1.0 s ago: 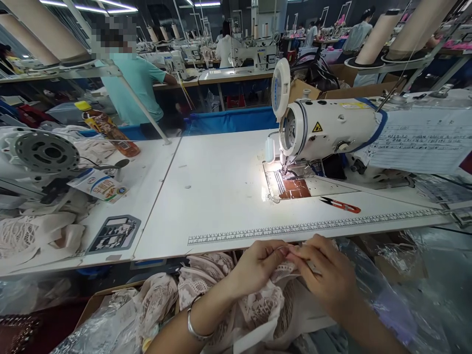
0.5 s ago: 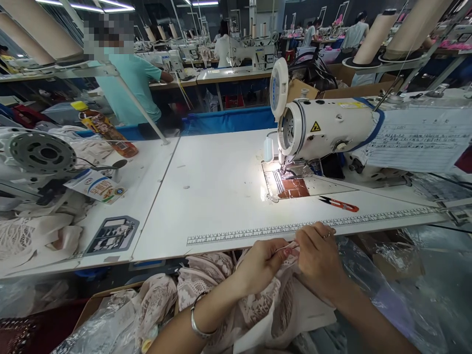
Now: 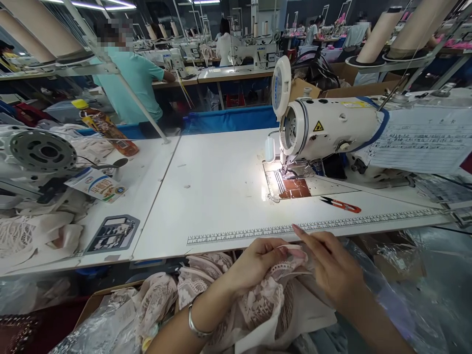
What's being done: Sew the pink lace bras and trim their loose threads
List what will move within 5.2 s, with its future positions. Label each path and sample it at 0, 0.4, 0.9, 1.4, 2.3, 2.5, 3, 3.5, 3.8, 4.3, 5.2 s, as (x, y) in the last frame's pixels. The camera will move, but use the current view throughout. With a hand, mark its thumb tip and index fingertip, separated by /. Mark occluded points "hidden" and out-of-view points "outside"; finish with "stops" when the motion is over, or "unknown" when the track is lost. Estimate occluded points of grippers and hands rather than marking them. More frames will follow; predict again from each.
small dark thread-picking tool: hidden (313, 259) (312, 258) (316, 258) (323, 257) (323, 257) (324, 256) (324, 255) hidden hidden hidden
left hand: (295, 248)/(307, 255) (293, 248)/(303, 255) (293, 246)/(303, 254) (300, 254)/(306, 271) (296, 250)/(307, 265) (299, 252)/(306, 270) (288, 244)/(294, 262) (299, 254)/(304, 260) (301, 246)/(302, 253) stops
right hand: (312, 245)/(293, 228) (311, 252)/(290, 238) (311, 253)/(289, 236) (302, 253)/(283, 238) (308, 240)/(305, 255) (311, 241)/(312, 258) (310, 239)/(314, 255) (306, 242)/(308, 252) (317, 251)/(294, 236) (314, 250)/(293, 233) (318, 245)/(296, 234)

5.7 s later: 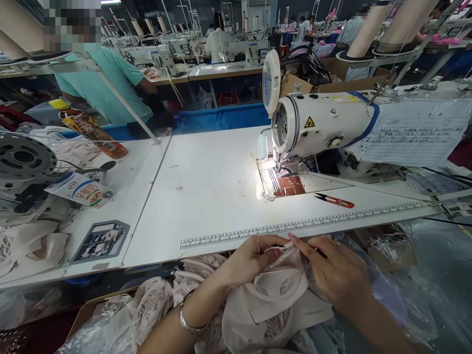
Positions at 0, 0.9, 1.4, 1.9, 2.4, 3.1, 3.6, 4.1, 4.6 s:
pink lace bra: (274, 293) (273, 294) (280, 297) (272, 298) (272, 291) (288, 292) (283, 291) (284, 291) (292, 295)
small dark thread-picking tool: (319, 252) hidden hidden hidden hidden (337, 254) hidden hidden hidden
left hand: (291, 251)/(296, 248) (297, 254)/(298, 256) (306, 258)/(284, 271) (285, 246)/(285, 262) (286, 252)/(288, 270) (304, 261)/(297, 269) (301, 248)/(303, 252) (302, 248)/(303, 253) (309, 253)/(300, 270)
right hand: (315, 247)/(290, 233) (300, 249)/(283, 234) (337, 226)/(349, 261) (295, 250)/(290, 250) (314, 240)/(314, 256) (317, 250)/(316, 254) (321, 253)/(304, 235) (318, 254)/(300, 233) (355, 226)/(358, 256)

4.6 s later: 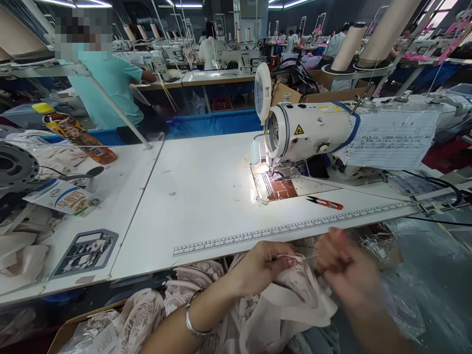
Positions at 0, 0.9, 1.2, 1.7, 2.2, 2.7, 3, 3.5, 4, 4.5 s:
left hand: (301, 254)/(293, 272) (287, 250)/(290, 266) (285, 246)/(289, 261) (311, 265)/(296, 265) (307, 262)/(300, 258) (304, 263)/(299, 260) (317, 270)/(308, 274) (327, 280)/(305, 284) (311, 272)/(294, 272) (308, 272)/(289, 270)
right hand: (342, 226)/(346, 255) (317, 240)/(319, 257) (308, 249)/(306, 261) (312, 247)/(295, 235) (303, 255)/(291, 240) (303, 255)/(284, 241) (302, 254)/(282, 243) (339, 235)/(343, 258) (300, 250)/(302, 263) (315, 230)/(313, 242)

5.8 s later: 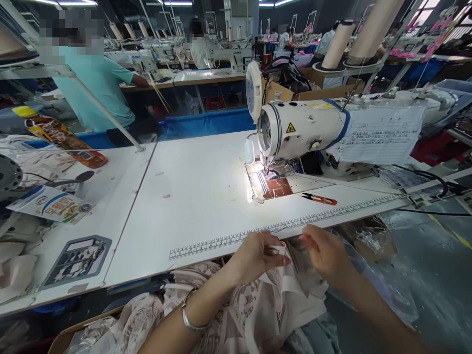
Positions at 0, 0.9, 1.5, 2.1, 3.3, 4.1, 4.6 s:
small dark thread-picking tool: hidden hidden hidden hidden (321, 256) (314, 250) (310, 246)
left hand: (292, 264)/(286, 261) (294, 250)/(293, 254) (290, 249)/(291, 252) (303, 260)/(305, 265) (291, 255)/(292, 258) (297, 251)/(287, 261) (290, 243)/(292, 255)
right hand: (306, 232)/(304, 240) (308, 249)/(285, 236) (310, 248)/(286, 234) (312, 249)/(305, 264) (306, 239)/(305, 252) (311, 239)/(293, 231) (308, 242)/(283, 228)

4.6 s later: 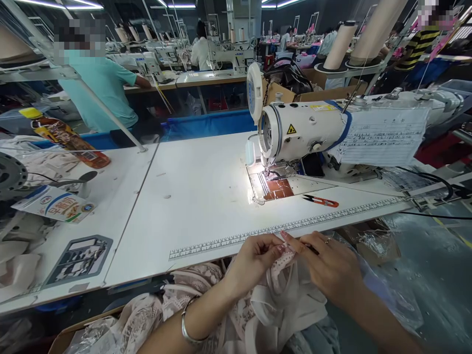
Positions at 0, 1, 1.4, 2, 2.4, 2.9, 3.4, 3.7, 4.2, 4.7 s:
small dark thread-picking tool: (310, 248) hidden hidden hidden hidden (335, 241) hidden hidden hidden (312, 251)
left hand: (290, 244)/(292, 256) (290, 243)/(292, 255) (290, 244)/(292, 254) (297, 253)/(297, 264) (306, 262)/(301, 279) (290, 258)/(281, 274) (287, 249)/(283, 262) (291, 252)/(282, 270) (295, 247)/(292, 257) (294, 246)/(292, 255)
right hand: (309, 243)/(283, 229) (311, 247)/(283, 231) (310, 248)/(283, 230) (299, 252)/(278, 230) (318, 240)/(318, 263) (349, 209)/(354, 234) (304, 236)/(301, 251) (309, 231)/(314, 249) (308, 248)/(285, 234) (310, 247)/(285, 236)

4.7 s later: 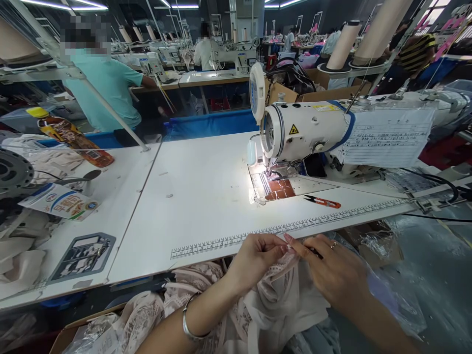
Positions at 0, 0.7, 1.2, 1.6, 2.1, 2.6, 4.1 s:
left hand: (296, 246)/(293, 256) (296, 253)/(297, 266) (293, 250)/(283, 267) (296, 249)/(290, 268) (301, 252)/(294, 261) (297, 244)/(294, 254) (294, 253)/(290, 270)
right hand: (311, 247)/(286, 236) (298, 252)/(280, 236) (300, 247)/(298, 246) (307, 244)/(310, 262) (317, 242)/(298, 233) (307, 249)/(288, 237) (307, 241)/(308, 250)

